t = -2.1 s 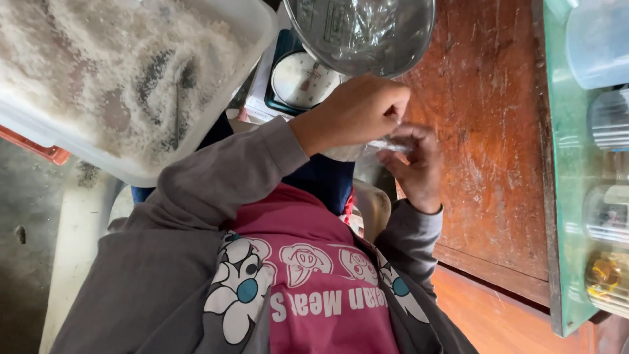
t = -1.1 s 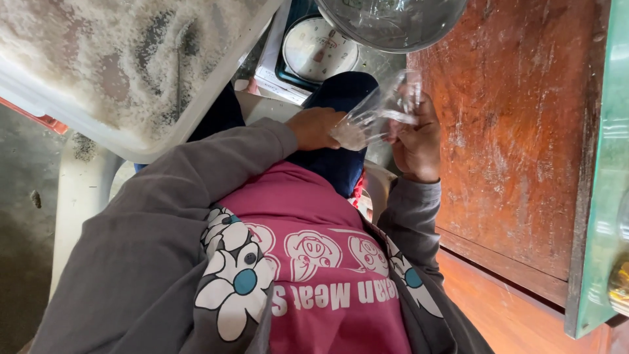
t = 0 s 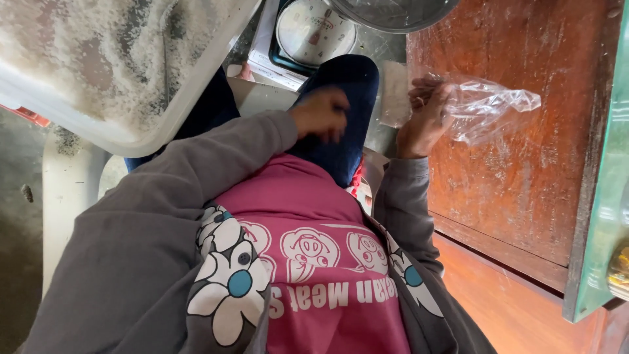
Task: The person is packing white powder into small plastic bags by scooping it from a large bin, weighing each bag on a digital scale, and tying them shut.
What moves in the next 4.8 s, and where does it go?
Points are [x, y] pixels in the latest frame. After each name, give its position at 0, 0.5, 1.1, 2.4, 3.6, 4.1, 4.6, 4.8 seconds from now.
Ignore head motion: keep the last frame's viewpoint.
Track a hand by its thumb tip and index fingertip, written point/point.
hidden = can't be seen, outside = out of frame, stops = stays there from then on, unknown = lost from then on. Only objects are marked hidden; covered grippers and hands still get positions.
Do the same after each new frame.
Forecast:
clear plastic bag of white powder: [442, 101] [453, 107] [455, 103] [430, 115] [353, 109] [350, 114] [355, 110] [353, 102]
left hand: [340, 125]/[347, 111] [358, 106]/[361, 102] [313, 59]/[298, 33] [339, 131]/[352, 127] [312, 105]/[325, 90] [277, 80]/[289, 51] [321, 112]/[345, 91] [319, 104]/[334, 95]
right hand: [451, 88]/[430, 85] [470, 95]/[449, 87] [463, 96]/[438, 90] [435, 97]/[410, 97] [368, 100]/[361, 93] [357, 103]/[363, 110] [357, 104]/[367, 108] [339, 119]/[354, 101]

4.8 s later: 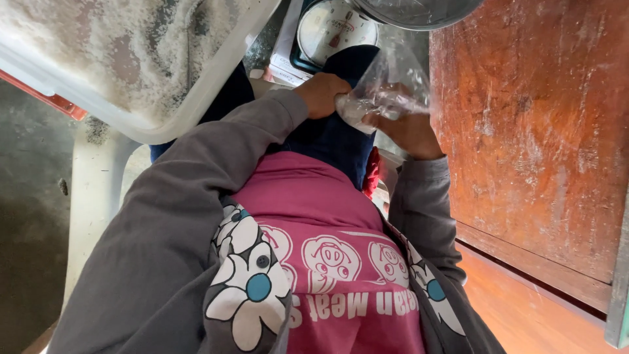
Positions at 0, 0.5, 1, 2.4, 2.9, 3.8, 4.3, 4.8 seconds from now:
clear plastic bag of white powder: [374, 98] [373, 98] [370, 100] [367, 102] [367, 100] [376, 110] [360, 91] [362, 89]
left hand: [339, 102]/[355, 93] [337, 101]/[342, 100] [333, 105]/[345, 97] [331, 101]/[334, 98] [358, 114]/[357, 105] [357, 130]/[361, 99] [360, 106]/[352, 91] [361, 104]/[353, 89]
right hand: [360, 112]/[375, 95] [378, 92]/[372, 99] [372, 96]/[369, 105] [375, 96]/[372, 104] [362, 108]/[368, 96] [384, 110]/[383, 103] [365, 113]/[369, 108] [365, 112]/[368, 104]

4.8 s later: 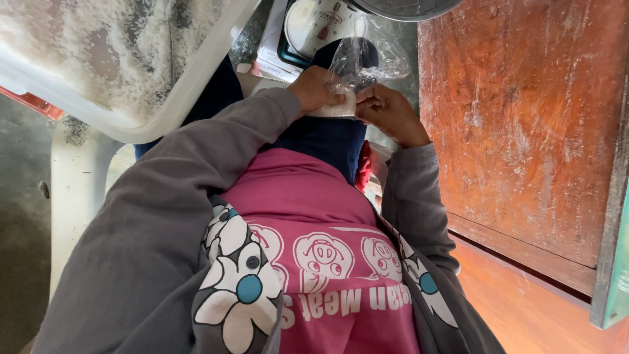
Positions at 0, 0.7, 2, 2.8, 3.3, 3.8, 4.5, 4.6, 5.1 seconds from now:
clear plastic bag of white powder: [350, 84] [343, 83] [351, 91] [352, 91] [349, 85] [351, 97] [351, 90] stops
left hand: [349, 99]/[341, 84] [347, 74]/[342, 72] [351, 89]/[367, 69] [334, 110]/[337, 92] [340, 81]/[315, 81] [341, 105]/[324, 103] [331, 89]/[320, 87] [335, 88]/[321, 86] [339, 103]/[343, 91]
right hand: [354, 108]/[357, 99] [358, 116]/[358, 101] [323, 117]/[327, 86] [357, 121]/[354, 103] [369, 90]/[371, 96] [355, 109]/[357, 106] [362, 103]/[367, 103] [362, 102]/[366, 103] [428, 53]/[444, 25]

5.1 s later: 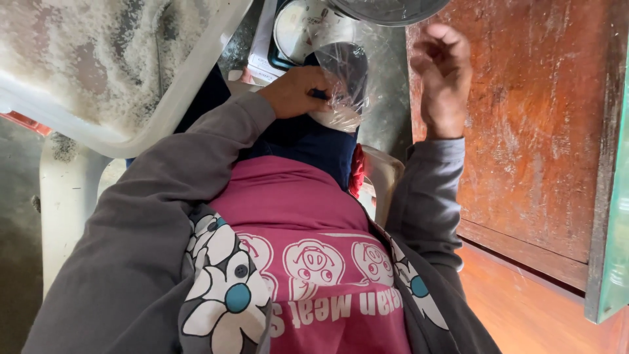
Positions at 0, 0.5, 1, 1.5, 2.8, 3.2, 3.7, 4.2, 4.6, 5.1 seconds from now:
clear plastic bag of white powder: [340, 96] [341, 102] [346, 108] [371, 110] [358, 122] [356, 117] [360, 124] stops
left hand: [329, 108]/[334, 97] [329, 126]/[332, 125] [354, 80]/[363, 75] [372, 104]/[361, 102] [345, 101]/[358, 102] [339, 98]/[346, 99] [343, 111]/[354, 113] [362, 94]/[359, 102] [347, 112]/[355, 107] [347, 99]/[357, 102]
right hand: [414, 58]/[428, 31] [371, 74]/[367, 55] [387, 91]/[389, 85] [370, 109]/[365, 108] [377, 124]/[360, 132] [381, 99]/[369, 105] [376, 117]/[373, 128] [356, 126]/[348, 106] [371, 128]/[365, 122] [371, 130]/[368, 122]

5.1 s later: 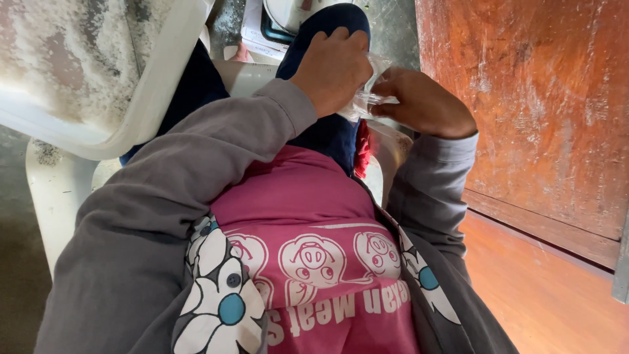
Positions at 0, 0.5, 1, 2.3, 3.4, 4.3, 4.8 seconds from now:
clear plastic bag of white powder: [363, 99] [368, 96] [355, 100] [351, 102] [364, 92] [369, 86] [363, 76]
left hand: [345, 77]/[356, 78] [347, 95]/[357, 98] [336, 123]/[343, 115] [332, 132]/[335, 123] [336, 105]/[359, 100] [353, 91]/[366, 83] [340, 57]/[360, 39]
right hand: [372, 111]/[369, 101] [386, 86]/[372, 81] [364, 105]/[370, 107] [362, 102]/[356, 104] [384, 92]/[389, 91] [400, 79]/[402, 73] [408, 85]/[421, 36]

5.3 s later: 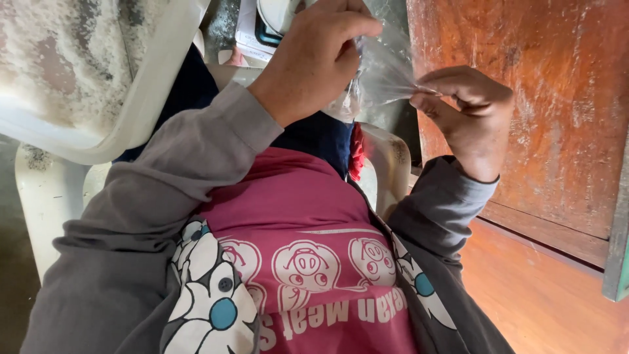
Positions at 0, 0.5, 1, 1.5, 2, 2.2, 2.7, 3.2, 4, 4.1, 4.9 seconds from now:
clear plastic bag of white powder: [366, 81] [385, 87] [392, 100] [398, 91] [367, 84] [366, 76] [360, 70] [361, 74] [348, 125] [346, 128] [314, 81]
left hand: [353, 38]/[377, 28] [345, 43]/[345, 77] [359, 44]/[359, 77] [404, 61]/[392, 58] [334, 123]/[352, 51] [343, 132]/[357, 90] [329, 145]/[346, 129] [347, 144]/[349, 134] [339, 105]/[349, 98] [333, 101]/[338, 94] [315, 49]/[305, 38]
right hand: [405, 96]/[414, 85] [430, 97]/[436, 99] [451, 104]/[454, 103] [340, 104]/[344, 83] [381, 61]/[364, 67] [381, 60]/[364, 61] [378, 54]/[344, 59] [401, 41]/[364, 53] [339, 198]/[342, 193] [357, 218]/[361, 216] [298, 100]/[295, 97]

